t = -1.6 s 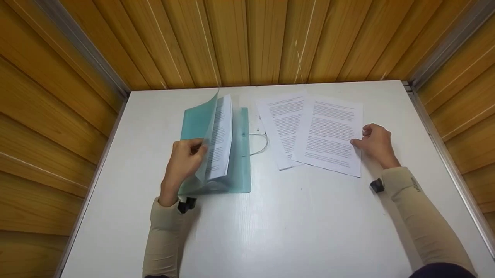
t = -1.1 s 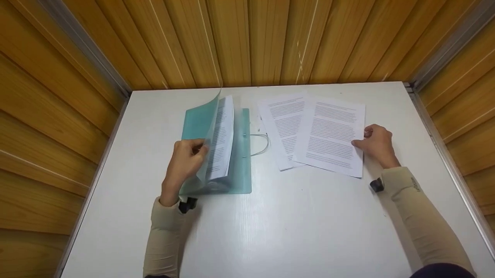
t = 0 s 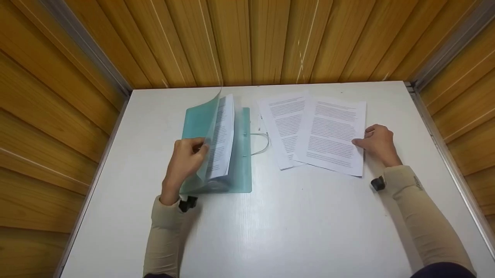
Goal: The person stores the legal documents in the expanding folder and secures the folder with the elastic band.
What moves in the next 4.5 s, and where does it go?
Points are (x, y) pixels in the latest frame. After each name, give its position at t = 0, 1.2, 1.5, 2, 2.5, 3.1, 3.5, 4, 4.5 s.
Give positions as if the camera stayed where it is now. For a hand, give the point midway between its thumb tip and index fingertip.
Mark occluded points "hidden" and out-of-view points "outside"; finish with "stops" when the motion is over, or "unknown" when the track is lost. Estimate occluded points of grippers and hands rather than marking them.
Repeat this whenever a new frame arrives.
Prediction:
printed white document: (331, 135) (331, 132) (332, 129) (333, 127) (330, 125) (324, 124) (320, 125) (315, 127) (309, 127)
right hand: (364, 140) (366, 137) (367, 136) (369, 135) (366, 132) (361, 131) (356, 132) (350, 133) (344, 133)

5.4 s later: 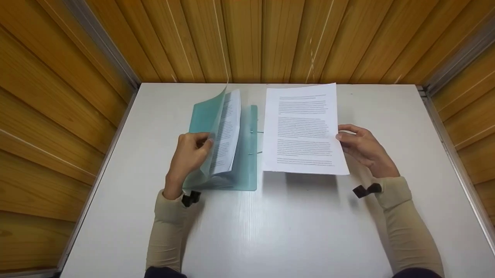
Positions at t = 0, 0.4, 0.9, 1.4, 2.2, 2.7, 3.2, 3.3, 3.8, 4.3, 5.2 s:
printed white document: (303, 130) (294, 132) (285, 132) (277, 134) (265, 136) (258, 137) (253, 137) (252, 137) (250, 137) (250, 137) (246, 137)
right hand: (339, 135) (329, 137) (320, 137) (312, 138) (299, 139) (292, 138) (284, 139) (283, 138) (275, 138) (279, 138) (265, 137)

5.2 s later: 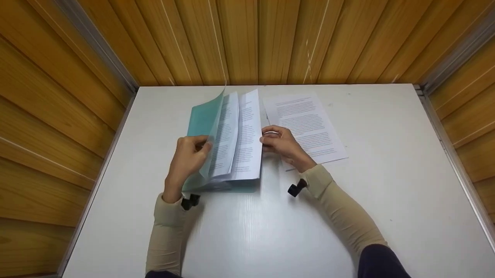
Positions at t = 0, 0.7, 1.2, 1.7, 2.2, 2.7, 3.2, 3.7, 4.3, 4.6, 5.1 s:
right hand: (264, 139) (259, 139) (258, 139) (254, 139) (250, 139) (250, 141) (246, 142) (246, 142) (253, 138) (259, 135) (271, 130)

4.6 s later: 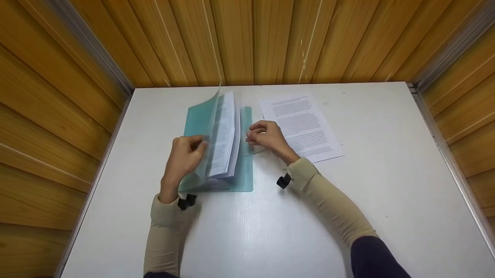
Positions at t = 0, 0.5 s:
right hand: (253, 135) (265, 130)

